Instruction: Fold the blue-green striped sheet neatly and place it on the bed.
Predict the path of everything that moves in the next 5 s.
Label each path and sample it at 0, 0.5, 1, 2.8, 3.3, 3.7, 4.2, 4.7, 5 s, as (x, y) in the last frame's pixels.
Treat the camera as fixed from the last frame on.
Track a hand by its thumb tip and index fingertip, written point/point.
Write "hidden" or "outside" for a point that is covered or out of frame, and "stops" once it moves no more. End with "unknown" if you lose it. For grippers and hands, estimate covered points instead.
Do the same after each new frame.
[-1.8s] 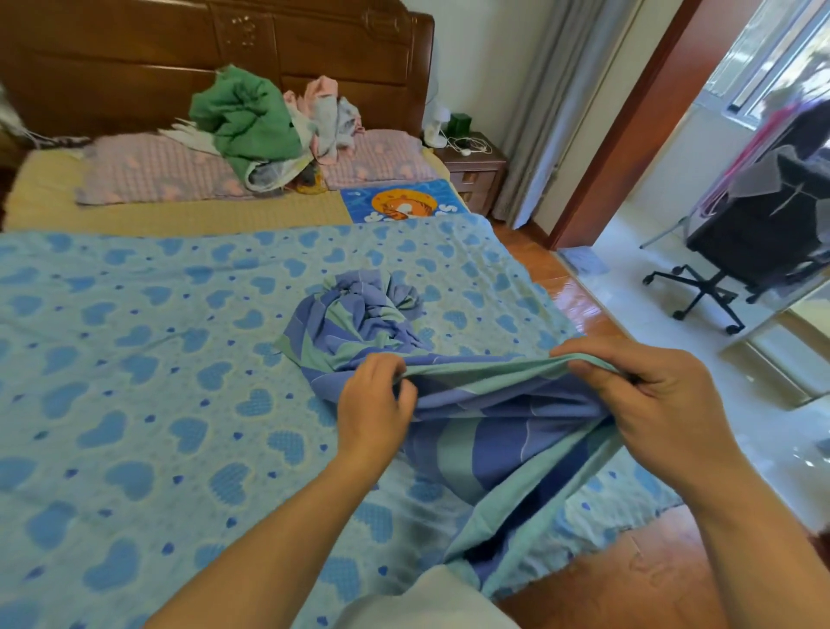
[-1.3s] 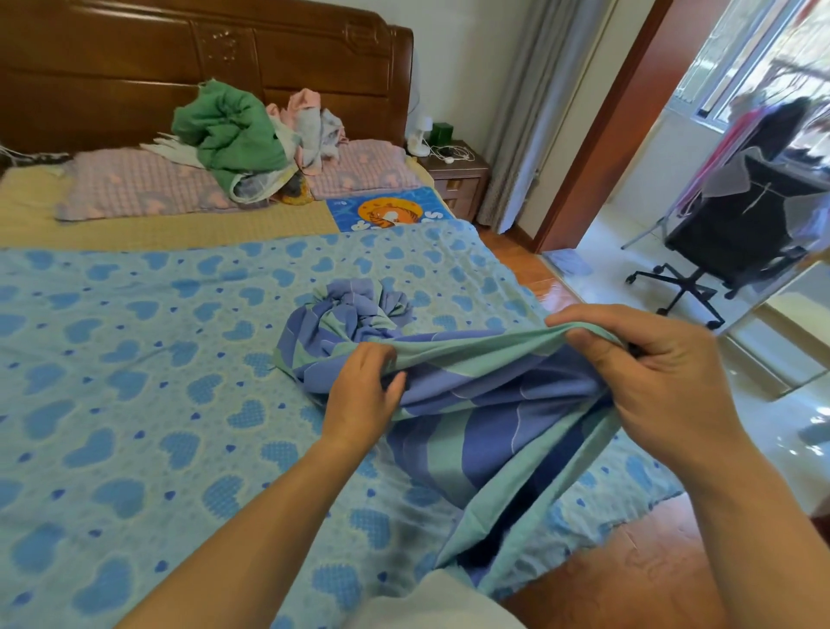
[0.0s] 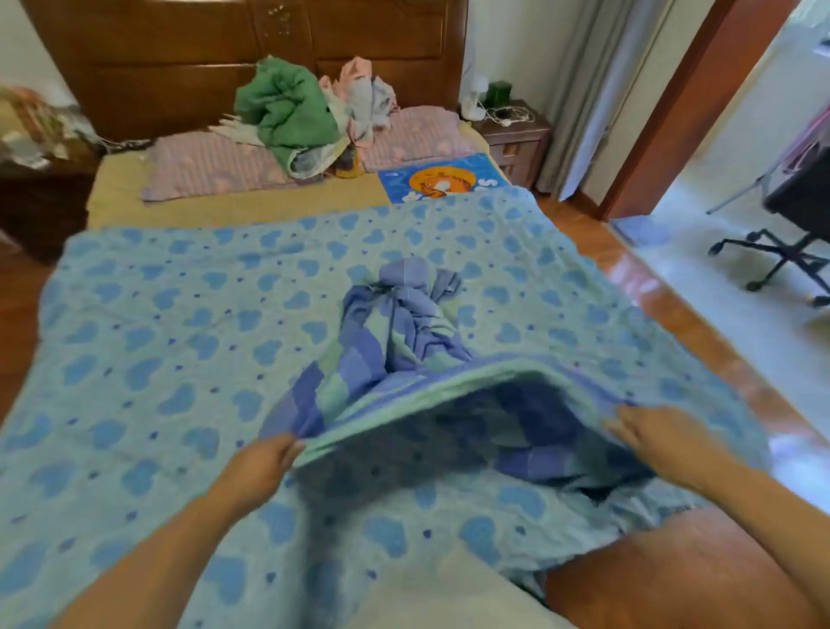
blue-green striped sheet: (434, 376) (426, 461) outside (607, 494) (621, 435) (613, 432) (635, 473) (781, 470) outside
left hand: (291, 431)/(283, 448) (185, 399)/(202, 379) unknown
right hand: (631, 398)/(651, 418) (630, 361)/(612, 353) outside outside (656, 525)/(605, 506) (687, 459)/(637, 434) (747, 436)/(715, 418) (827, 505)/outside outside

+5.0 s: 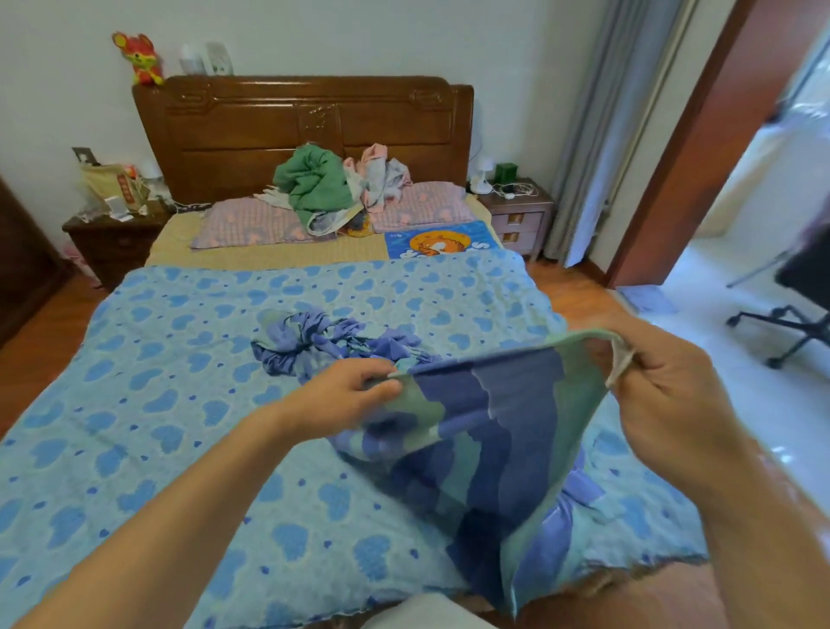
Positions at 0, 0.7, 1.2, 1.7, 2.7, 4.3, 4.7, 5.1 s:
blue-green striped sheet: (480, 428) (521, 409) (523, 407) (540, 396) (461, 419) (294, 244) (358, 385) (385, 412)
left hand: (406, 382)/(393, 399) (391, 385)/(393, 390) (405, 339)/(427, 332) (364, 332)/(373, 341) (410, 392)/(401, 400) (120, 178)/(110, 201) (229, 488)/(225, 488) (269, 467)/(269, 462)
right hand: (592, 348)/(560, 351) (775, 252)/(736, 265) (805, 246)/(741, 273) outside (551, 341)/(536, 344) (443, 108)/(447, 96) (507, 378)/(524, 369) (545, 469)/(538, 460)

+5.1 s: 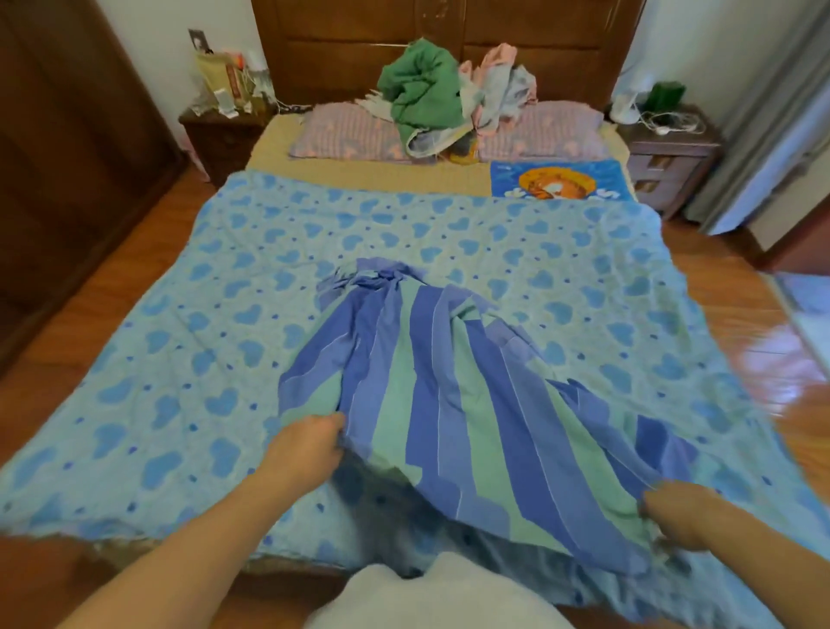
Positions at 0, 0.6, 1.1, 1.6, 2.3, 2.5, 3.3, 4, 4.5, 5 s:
blue-green striped sheet: (467, 409) (468, 354) (425, 335) (442, 335) (442, 382) (438, 383) (413, 351) (420, 372) (429, 401) (435, 359)
left hand: (332, 442)/(333, 435) (445, 411)/(463, 389) (388, 338)/(404, 337) (282, 321)/(288, 317) (293, 336)/(321, 349) (290, 363)/(295, 328) (354, 381)/(359, 368) (282, 332)/(293, 338) (228, 363)/(236, 364) (179, 171)/(185, 168)
right hand: (660, 534)/(648, 512) (477, 420)/(451, 401) (518, 317)/(491, 291) (560, 240)/(541, 232) (597, 365)/(590, 372) (592, 384)/(594, 388) (397, 375)/(402, 343) (475, 373)/(463, 367) (540, 470)/(536, 459) (411, 385)/(451, 333)

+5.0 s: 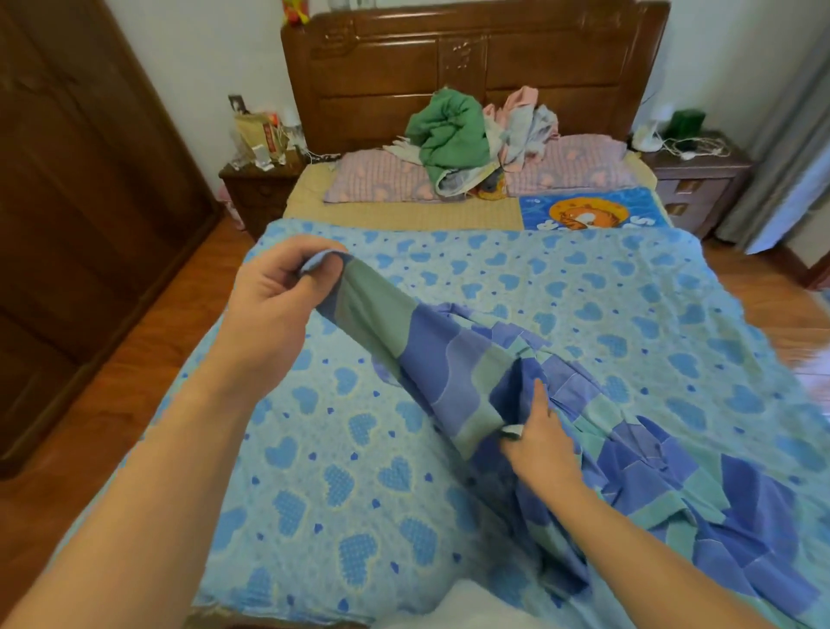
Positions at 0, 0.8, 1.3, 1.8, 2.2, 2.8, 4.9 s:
blue-green striped sheet: (558, 415) (572, 339) (614, 438) (699, 443) (790, 460) (793, 499) (492, 413)
left hand: (338, 253)/(351, 252) (333, 191)/(353, 193) (668, 517)/(643, 535) (690, 492)/(681, 470) (676, 413)/(669, 420) (727, 481)/(700, 495) (280, 389)/(284, 386)
right hand: (502, 434)/(537, 378) (719, 264)/(712, 236) (746, 483)/(721, 442) (791, 482)/(793, 500) outside (820, 454)/(789, 413) (608, 356)/(625, 380)

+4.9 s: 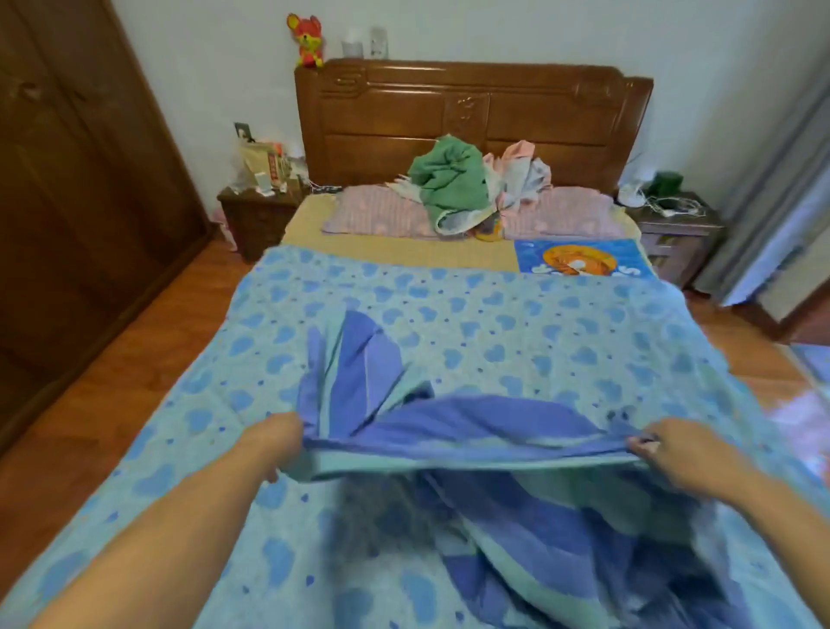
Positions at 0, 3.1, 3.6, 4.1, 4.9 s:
blue-green striped sheet: (519, 473) (633, 124) (602, 468) (619, 457) (489, 428)
left hand: (294, 436)/(296, 432) (373, 218)/(353, 217) (445, 617)/(441, 615) (566, 598)/(558, 597) (260, 443)/(262, 440)

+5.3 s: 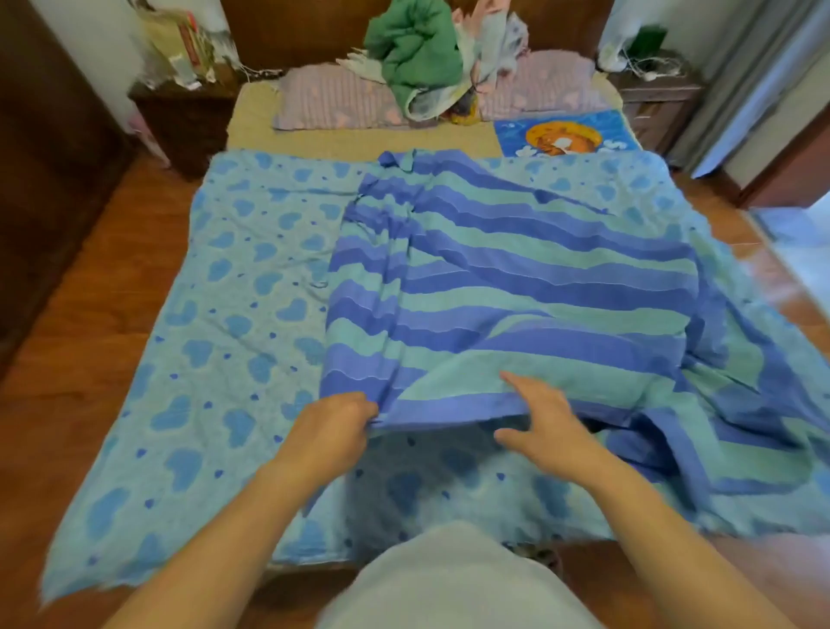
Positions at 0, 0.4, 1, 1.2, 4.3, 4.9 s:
blue-green striped sheet: (538, 318) (528, 316) (545, 322) (545, 332) outside (585, 366)
left hand: (353, 430)/(357, 430) (347, 413)/(351, 414) (385, 395)/(405, 393) (400, 388)/(396, 375) unknown
right hand: (501, 438)/(511, 377) (411, 417)/(411, 430) (436, 437)/(438, 368) (387, 392)/(403, 378) unknown

